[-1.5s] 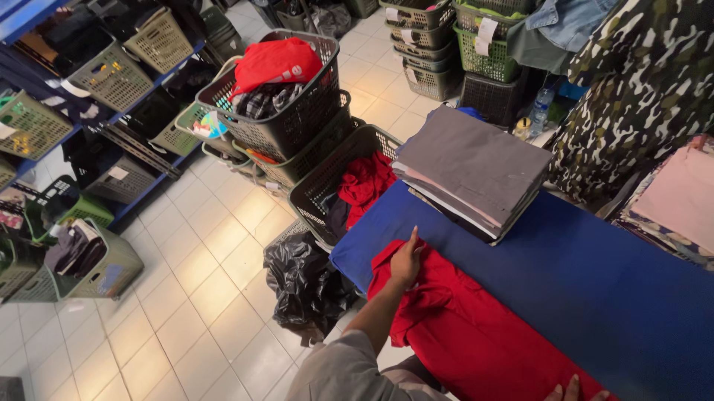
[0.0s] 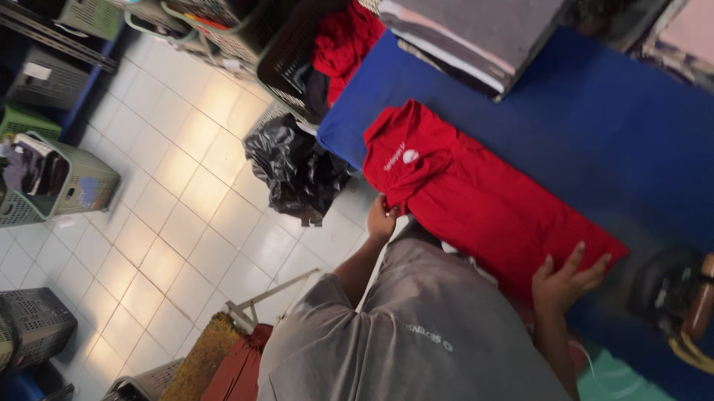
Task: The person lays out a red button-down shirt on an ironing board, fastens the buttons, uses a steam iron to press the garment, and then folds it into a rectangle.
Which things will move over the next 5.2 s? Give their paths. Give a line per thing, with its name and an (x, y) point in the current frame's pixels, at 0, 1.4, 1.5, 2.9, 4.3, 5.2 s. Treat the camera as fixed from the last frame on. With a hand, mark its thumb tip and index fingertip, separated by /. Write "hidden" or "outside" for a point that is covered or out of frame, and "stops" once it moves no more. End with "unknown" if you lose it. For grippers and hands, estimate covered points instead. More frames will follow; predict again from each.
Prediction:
red button-down shirt: (485, 206) (491, 210) (493, 211) (529, 231) (513, 220) (519, 225)
left hand: (399, 208)/(385, 195) (423, 144)/(406, 135) (421, 139)/(405, 135) (516, 208)/(530, 184) (437, 127)/(429, 102) (439, 99)/(433, 101)
right hand: (548, 255)/(585, 240) (544, 267)/(557, 243) (545, 278)/(560, 248) (583, 247)/(619, 247) (589, 238)/(595, 243) (621, 274)/(623, 268)

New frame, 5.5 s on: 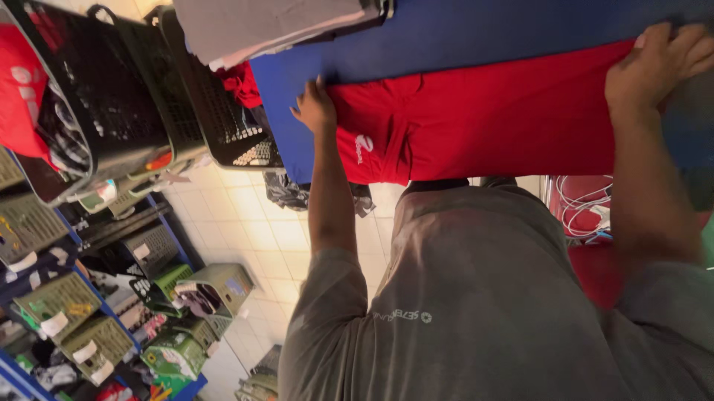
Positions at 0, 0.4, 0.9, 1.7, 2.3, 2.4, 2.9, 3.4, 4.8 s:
red button-down shirt: (491, 123) (496, 124) (497, 126) (477, 117) (470, 136) (457, 140) (470, 146) (474, 136) (395, 199)
left hand: (319, 83)/(314, 82) (361, 114)/(355, 95) (368, 143)/(359, 133) (404, 186)/(394, 176) (402, 188)/(400, 182) (404, 194)/(395, 185) (418, 237)/(419, 236) (421, 243)/(410, 232) (396, 272)/(399, 258)
right hand: (643, 67)/(643, 58) (595, 105)/(594, 78) (573, 96)/(592, 56) (471, 191)/(457, 188) (450, 264)/(444, 253) (461, 263)/(457, 253) (413, 236)/(415, 233) (427, 221)/(428, 214) (403, 294)/(407, 257)

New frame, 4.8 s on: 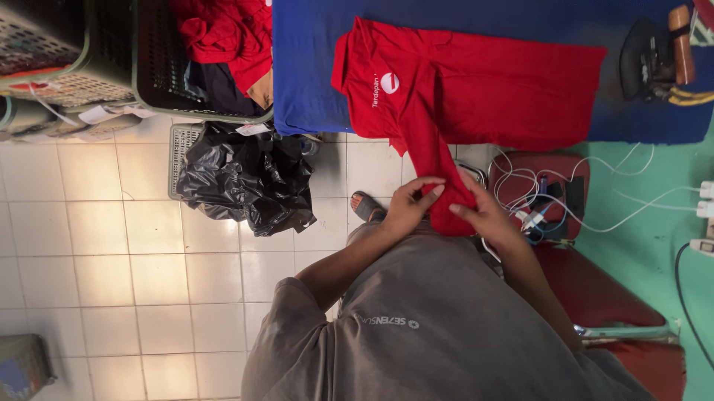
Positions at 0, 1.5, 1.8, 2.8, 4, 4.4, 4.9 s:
red button-down shirt: (469, 91) (483, 93) (489, 108) (467, 112) (473, 113) (467, 106) (461, 110)
black steam iron with wooden handle: (658, 61) (658, 61) (658, 61) (658, 61) (658, 61) (646, 62) (498, 68)
left hand: (438, 189)/(439, 177) (445, 72)/(432, 51) (405, 42)/(395, 51) (381, 58)/(374, 47) (380, 62)/(345, 47) (386, 71)/(348, 55) (378, 71)/(345, 54)
right hand: (451, 208)/(456, 169) (521, 172)/(509, 163) (606, 136)/(620, 126) (577, 110)/(583, 100) (604, 105)/(603, 96) (613, 75)/(614, 64) (499, 73)/(493, 49)

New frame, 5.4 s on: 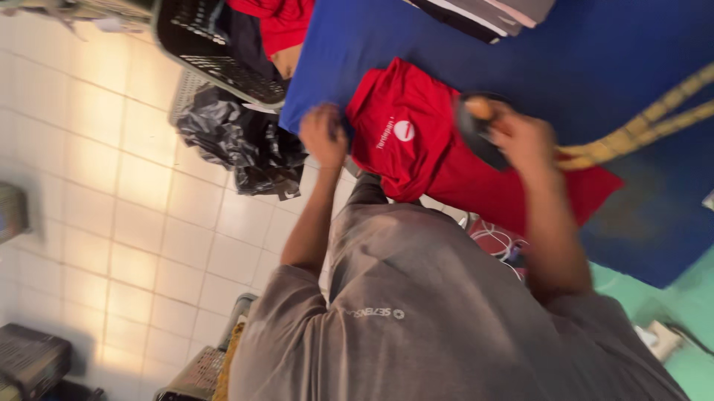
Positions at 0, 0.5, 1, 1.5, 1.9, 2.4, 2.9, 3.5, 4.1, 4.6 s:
red button-down shirt: (469, 167) (469, 167) (469, 167) (469, 167) (469, 167) (491, 158) (482, 160) (499, 150) (515, 147) (515, 143)
black steam iron with wooden handle: (493, 131) (452, 128) (433, 116) (529, 156) (649, 197) hidden hidden (649, 210) stops
left hand: (338, 116)/(332, 106) (339, 117)/(324, 97) (339, 124)/(330, 104) (338, 133)/(327, 114) (331, 159)/(311, 147) (423, 50)/(406, 52) (427, 21)/(411, 17) (450, 64)/(451, 31) (443, 183)/(427, 163) (422, 206)/(423, 198)
right hand: (491, 134)/(495, 113) (448, 124)/(452, 96) (426, 107)/(431, 82) (543, 145)/(552, 134) (653, 196)/(703, 181) (634, 180)/(667, 166) unknown

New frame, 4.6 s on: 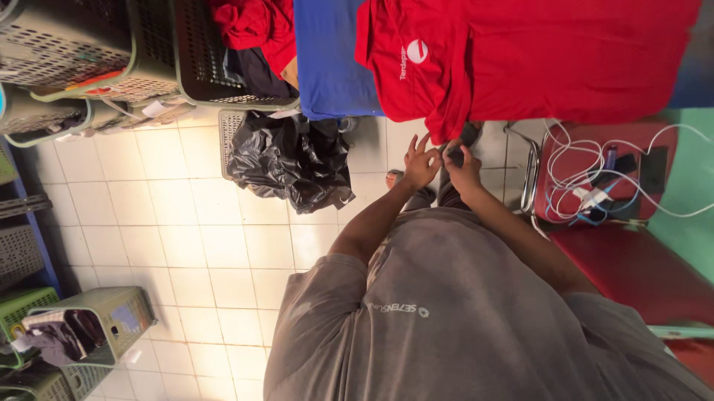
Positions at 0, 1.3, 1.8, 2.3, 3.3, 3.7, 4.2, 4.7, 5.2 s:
red button-down shirt: (524, 58) (510, 64) (511, 66) (504, 67) (502, 59) (511, 62) (499, 80) (506, 89) (497, 93)
left hand: (445, 157)/(443, 149) (427, 155)/(425, 156) (462, 188)/(466, 182) (455, 181)/(460, 184) (442, 110)/(443, 110) (469, 55)/(467, 38) (404, 8)/(398, 8) (410, 14)/(400, 6) (478, 73)/(481, 48)
right hand: (442, 154)/(454, 144) (461, 180)/(459, 175) (489, 173)/(479, 169) (481, 178)/(486, 156) (458, 196)/(467, 165) (479, 175)/(461, 165) (661, 71)/(669, 67) (695, 39)/(698, 35) (635, 71)/(648, 59)

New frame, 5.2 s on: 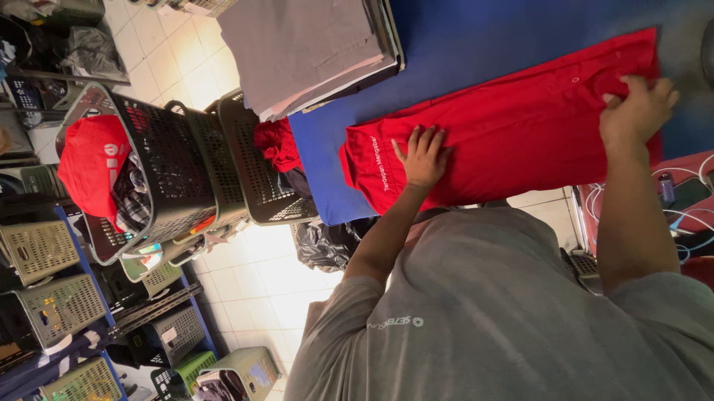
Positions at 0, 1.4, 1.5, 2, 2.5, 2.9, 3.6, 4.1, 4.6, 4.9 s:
red button-down shirt: (502, 139) (491, 137) (489, 135) (488, 138) (486, 134) (488, 138) (493, 142) (493, 146) (500, 139) (506, 135)
left hand: (449, 149)/(443, 131) (421, 148)/(411, 113) (424, 148)/(413, 116) (424, 144)/(419, 117) (437, 146)/(432, 137) (451, 143)/(431, 111) (416, 136)/(387, 115) (375, 130)/(365, 116) (375, 126)/(368, 124) (374, 127)/(366, 126)
right hand: (615, 100)/(623, 87) (607, 70)/(614, 62) (604, 70)/(611, 63) (598, 71)/(606, 62) (601, 100)/(595, 89) (617, 87)/(617, 80) (569, 90)/(575, 70) (589, 86)/(592, 78) (439, 164)/(441, 154) (445, 160)/(448, 157)

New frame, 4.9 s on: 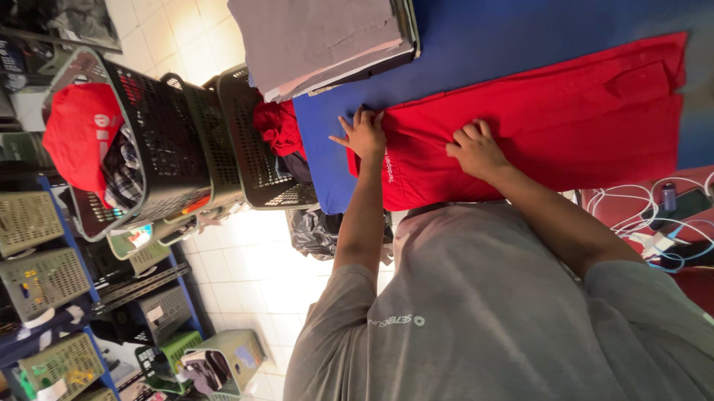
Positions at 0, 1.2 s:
left hand: (380, 115)/(371, 114) (469, 132)/(467, 105)
right hand: (450, 153)/(453, 151) (605, 74)/(645, 46)

